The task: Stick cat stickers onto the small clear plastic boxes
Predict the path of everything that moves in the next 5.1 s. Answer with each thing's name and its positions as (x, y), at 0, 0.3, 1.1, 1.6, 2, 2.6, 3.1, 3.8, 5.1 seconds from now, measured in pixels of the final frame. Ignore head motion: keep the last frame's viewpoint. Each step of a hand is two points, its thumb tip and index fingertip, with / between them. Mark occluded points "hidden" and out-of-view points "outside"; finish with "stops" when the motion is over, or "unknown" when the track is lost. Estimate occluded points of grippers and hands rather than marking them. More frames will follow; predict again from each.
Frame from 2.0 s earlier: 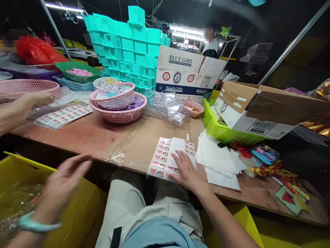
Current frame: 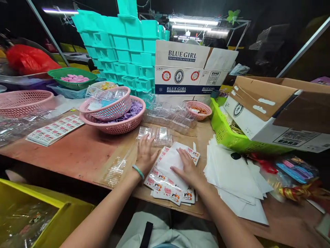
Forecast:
mostly used white sticker sheet: (177, 165) (176, 166) (180, 157) (172, 159) (177, 168) (177, 172) (176, 179) stops
small clear plastic box: hidden hidden (203, 145) (202, 145) (202, 145) (202, 145) (202, 145) (204, 144) (169, 156)
cat sticker: hidden hidden hidden hidden hidden hidden (214, 155) (207, 144) (178, 144)
left hand: (159, 149)/(157, 137) (160, 142)/(167, 134) (179, 148)/(178, 139) (177, 157)/(179, 151) (182, 165)/(180, 157) (180, 170)/(180, 161) (166, 169)/(157, 150) (192, 159)/(191, 156) (166, 162)/(166, 156)
right hand: (174, 165)/(177, 148) (168, 145)/(169, 125) (202, 152)/(201, 141) (178, 162)/(179, 153) (187, 161)/(183, 158) (188, 166)/(184, 162) (220, 156)/(215, 152) (210, 149)/(207, 145) (183, 146)/(181, 144)

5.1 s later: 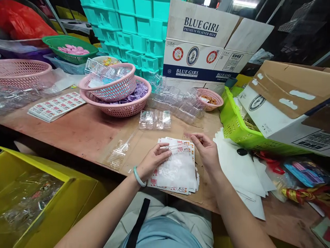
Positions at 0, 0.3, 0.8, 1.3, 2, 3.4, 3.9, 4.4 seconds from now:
small clear plastic box: (175, 147) (176, 149) (175, 151) (176, 151) (182, 150) (134, 137) stops
cat sticker: (189, 135) (182, 151) (178, 154) (179, 154) (182, 153) (136, 140) stops
left hand: (172, 153)/(170, 145) (171, 154)/(172, 146) (170, 152)/(172, 145) (170, 152)/(172, 145) (179, 158)/(176, 147) (177, 152)/(181, 151) (178, 156)/(184, 153) (178, 155)/(182, 150)
right hand: (191, 137)/(189, 135) (184, 151)/(183, 152) (178, 152)/(180, 156) (179, 152)/(179, 157) (184, 151)/(195, 138) (176, 192)/(167, 179) (179, 163)/(183, 152) (182, 160)/(183, 153)

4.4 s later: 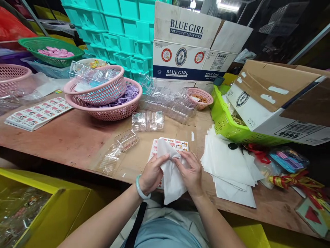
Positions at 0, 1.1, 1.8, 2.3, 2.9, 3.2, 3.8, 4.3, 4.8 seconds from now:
mostly used white sticker sheet: (171, 171) (167, 160) stops
small clear plastic box: hidden hidden (159, 118) (163, 126) (172, 150) (173, 155) (173, 155) (172, 151) (109, 148)
cat sticker: hidden hidden hidden (178, 112) (186, 147) (178, 156) (175, 157) (173, 155) hidden
left hand: (170, 154)/(175, 149) (171, 153)/(169, 146) (157, 148)/(160, 146) (150, 130)/(155, 126) (164, 155)/(165, 148) (164, 154)/(166, 150) (163, 154)/(165, 151) (170, 157)/(166, 150) (114, 152)/(105, 144)
right hand: (175, 158)/(176, 152) (188, 155)/(187, 148) (153, 122)/(170, 112) (165, 134)/(175, 114) (189, 148)/(187, 152) (181, 156)/(179, 158) (178, 156)/(177, 160) (177, 157)/(190, 150) (181, 144)/(183, 139)

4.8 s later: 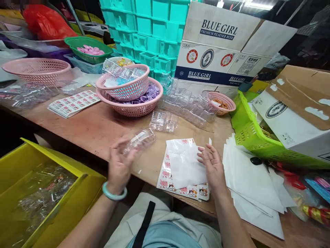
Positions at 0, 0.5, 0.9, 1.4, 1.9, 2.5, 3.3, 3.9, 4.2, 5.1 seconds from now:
mostly used white sticker sheet: (186, 163) (184, 163) (182, 172) (191, 177) (191, 172) stops
small clear plastic box: (133, 143) (131, 131) stops
small clear plastic box: hidden hidden hidden hidden hidden hidden (195, 130) (187, 158) (185, 158) (190, 154)
cat sticker: hidden hidden hidden hidden (215, 146) (189, 136) (190, 147) (191, 157) (187, 159) (193, 159)
left hand: (139, 148)/(131, 139) (154, 147)/(151, 140) (180, 149)/(177, 145) (182, 154)/(181, 144) (179, 152)/(174, 139) (178, 144)/(176, 138) (188, 141)/(199, 130) (185, 149)/(187, 151) (183, 149)/(187, 151) (190, 160)/(187, 149)
right hand: (203, 151)/(204, 145) (176, 160)/(184, 135) (175, 170)/(185, 146) (187, 155)/(187, 150) (219, 152)/(217, 146) (190, 134)/(189, 132) (190, 135)/(206, 114) (197, 155)/(196, 158) (194, 156)/(193, 160) (193, 156)/(209, 142)

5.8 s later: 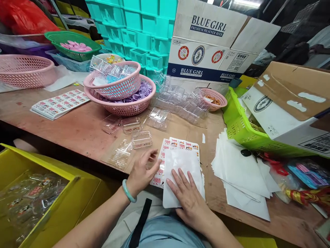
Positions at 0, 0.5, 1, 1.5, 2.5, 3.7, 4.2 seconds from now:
mostly used white sticker sheet: (181, 176) (274, 165) (252, 172) (253, 175) (246, 170) stops
full cat sticker sheet: (173, 148) (185, 165) (175, 161) (175, 161) (188, 167) (191, 146) (190, 144)
small black round weight: (245, 152) (247, 153) (248, 153) (254, 158) (250, 160) stops
left hand: (159, 159)/(159, 149) (189, 172)/(192, 157) (243, 186)/(241, 169) (255, 181)/(249, 164) (182, 146)/(177, 145) (196, 157)/(188, 164) (201, 162)/(196, 169)
right hand: (178, 206)/(168, 181) (270, 203)/(259, 181) (259, 159)/(251, 152) (260, 161)/(261, 154) (195, 158)/(192, 146) (196, 168)/(197, 156) (202, 167)/(198, 163)

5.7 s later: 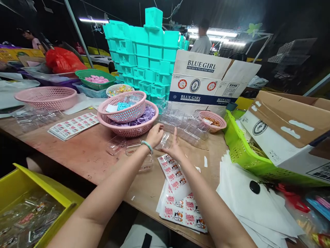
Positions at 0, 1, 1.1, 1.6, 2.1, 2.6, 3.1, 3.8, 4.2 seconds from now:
small clear plastic box: (164, 140) (185, 182) (186, 185) (185, 183) (185, 183) (185, 183) (184, 181) (158, 161) (143, 146)
cat sticker: hidden (195, 181) (194, 183) (188, 183) (188, 183) (188, 182) (188, 182) (161, 162) hidden
left hand: (163, 130)/(166, 126) (180, 174)/(179, 167) (180, 176)/(180, 169) (180, 176)/(180, 170) (180, 176)/(181, 169) (181, 177)/(181, 170) (185, 182)/(182, 171) (155, 168)/(149, 154) (157, 175)/(155, 164)
right hand: (160, 149)/(176, 128) (200, 180)/(199, 179) (196, 185)/(195, 183) (192, 184)/(190, 183) (190, 183)/(188, 184) (190, 182)/(189, 183) (188, 183)/(189, 186) (194, 175)/(192, 166) (178, 190)/(179, 181)

